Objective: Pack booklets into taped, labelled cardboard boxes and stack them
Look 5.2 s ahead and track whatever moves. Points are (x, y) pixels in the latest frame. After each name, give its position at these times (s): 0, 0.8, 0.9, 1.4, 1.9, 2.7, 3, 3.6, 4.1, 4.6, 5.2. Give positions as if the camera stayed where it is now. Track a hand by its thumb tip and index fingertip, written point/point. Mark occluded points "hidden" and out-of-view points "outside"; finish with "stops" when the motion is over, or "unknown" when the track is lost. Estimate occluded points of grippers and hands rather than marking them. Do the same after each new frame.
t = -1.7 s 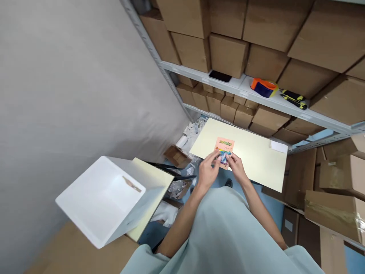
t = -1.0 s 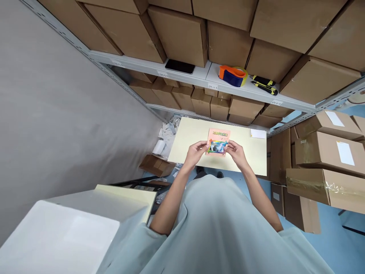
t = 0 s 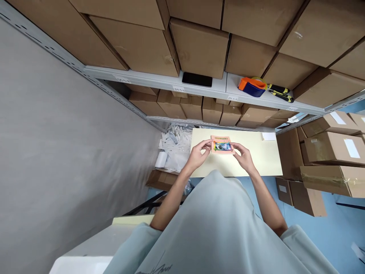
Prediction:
small orange booklet: (221, 145) (228, 137) (229, 136) (239, 136) (233, 133) (235, 136) (234, 138) (236, 138) (239, 140) (240, 144) (227, 153)
left hand: (213, 147)/(214, 141) (223, 139)/(219, 136) (225, 138)/(219, 137) (233, 139)/(228, 136) (229, 135)/(226, 136) (230, 136)/(227, 135) (227, 138)/(227, 136) (227, 139)/(228, 138) (233, 140)/(230, 141) (234, 142)/(231, 142) (219, 152)/(219, 153)
right hand: (230, 150)/(229, 145) (237, 143)/(234, 141) (238, 143)/(235, 139) (244, 138)/(238, 139) (248, 134)/(244, 133) (243, 139)/(239, 143) (243, 140)/(238, 138) (247, 142)/(246, 129) (251, 140)/(247, 142) (251, 144)/(244, 147) (237, 152)/(233, 156)

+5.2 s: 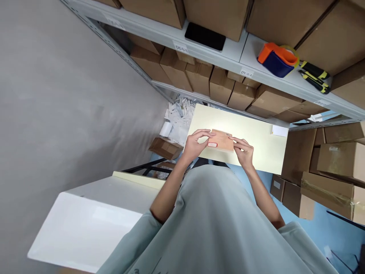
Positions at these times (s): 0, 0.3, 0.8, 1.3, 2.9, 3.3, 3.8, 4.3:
small orange booklet: (221, 141) (205, 127) (203, 117) stops
white foam wrap sheet: (179, 133) (179, 133) (179, 133) (179, 133) (172, 136) (157, 133) (146, 132) (141, 139)
left hand: (212, 138)/(212, 139) (195, 128)/(195, 127) (194, 122)/(195, 115) (172, 138)/(171, 138) (179, 140)/(181, 140) (165, 135)/(168, 135) (151, 136)/(152, 136) (149, 138)/(149, 138)
right hand: (233, 143)/(228, 146) (209, 131)/(209, 131) (205, 118)/(207, 118) (172, 114)/(174, 114) unknown

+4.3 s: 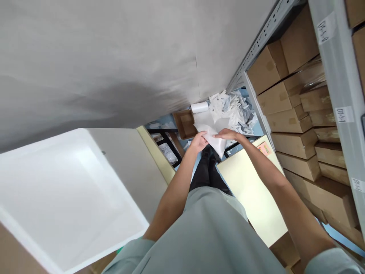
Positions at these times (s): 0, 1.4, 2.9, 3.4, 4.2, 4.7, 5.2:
white foam wrap sheet: (213, 137) (267, 188) (262, 199) (269, 203) (261, 198) (276, 206) (291, 223)
right hand: (212, 138)/(221, 139) (270, 207)/(271, 200) (277, 252)/(272, 250) (293, 229)/(282, 224) (295, 231)/(293, 234) unknown

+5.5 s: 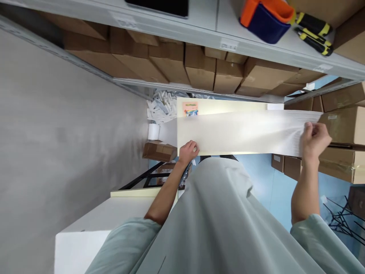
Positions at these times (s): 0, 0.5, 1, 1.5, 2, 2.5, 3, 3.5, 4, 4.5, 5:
small orange booklet: (190, 110) (190, 110) (190, 110) (190, 110) (191, 111) (233, 122) (268, 137) (268, 136) (272, 135) (269, 131) (257, 135)
white foam wrap sheet: (240, 132) (232, 136) (228, 136) (227, 138) (227, 138) (227, 138) (227, 138) (227, 138) (235, 136) (254, 132) (250, 134)
left hand: (195, 147)/(196, 149) (212, 147)/(211, 147) (219, 146)/(217, 148) (202, 137)/(204, 139) (185, 116)/(185, 118) (226, 125)/(225, 125) (261, 141)/(260, 142) (261, 140)/(260, 141) (266, 140)/(268, 137) (267, 134)/(264, 136) (248, 134)/(247, 135)
right hand: (308, 123)/(307, 125) (278, 129)/(278, 131) (267, 127)/(268, 127) (195, 123)/(196, 126) (196, 123)/(196, 123) (235, 125)/(234, 123) (272, 139)/(269, 138) (274, 137)/(272, 137) (276, 138)/(275, 139) (263, 136)/(263, 139) (263, 136)/(261, 136)

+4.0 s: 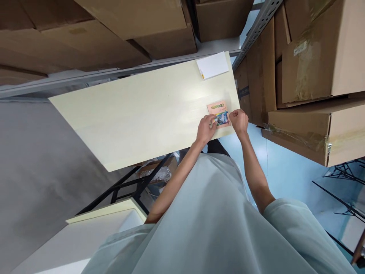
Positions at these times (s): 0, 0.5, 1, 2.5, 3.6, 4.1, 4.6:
small orange booklet: (218, 114) (200, 114) (200, 118) stops
white foam wrap sheet: (171, 128) (198, 114) (199, 117) (200, 116) (191, 132) stops
left hand: (214, 122)/(217, 118) (200, 118)/(199, 121) (188, 120)/(189, 122) (193, 120)/(191, 117) (141, 68)/(142, 53) unknown
right hand: (232, 114)/(231, 116) (198, 122)/(201, 126) (210, 117)/(211, 116) (209, 117)/(211, 116) (182, 54)/(182, 47) unknown

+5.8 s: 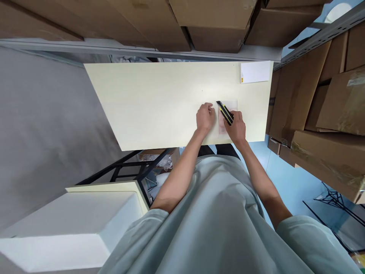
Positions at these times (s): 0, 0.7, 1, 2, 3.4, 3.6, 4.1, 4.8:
white foam wrap sheet: (226, 116) (226, 114) (226, 115) (226, 118) (229, 142) (229, 142) (229, 142) (228, 117)
black and yellow utility knife: (225, 113) (219, 109) (218, 111) (219, 128) (243, 106) outside outside outside
left hand: (211, 110)/(214, 107) (209, 102)/(210, 102) (209, 102)/(210, 102) (209, 102)/(210, 103) (210, 87)/(218, 86) outside outside (218, 130)/(218, 123)
right hand: (225, 119)/(228, 113) (221, 113)/(221, 108) (223, 116)/(220, 111) (224, 137)/(222, 129) (248, 123)/(249, 109) (298, 7)/outside unknown

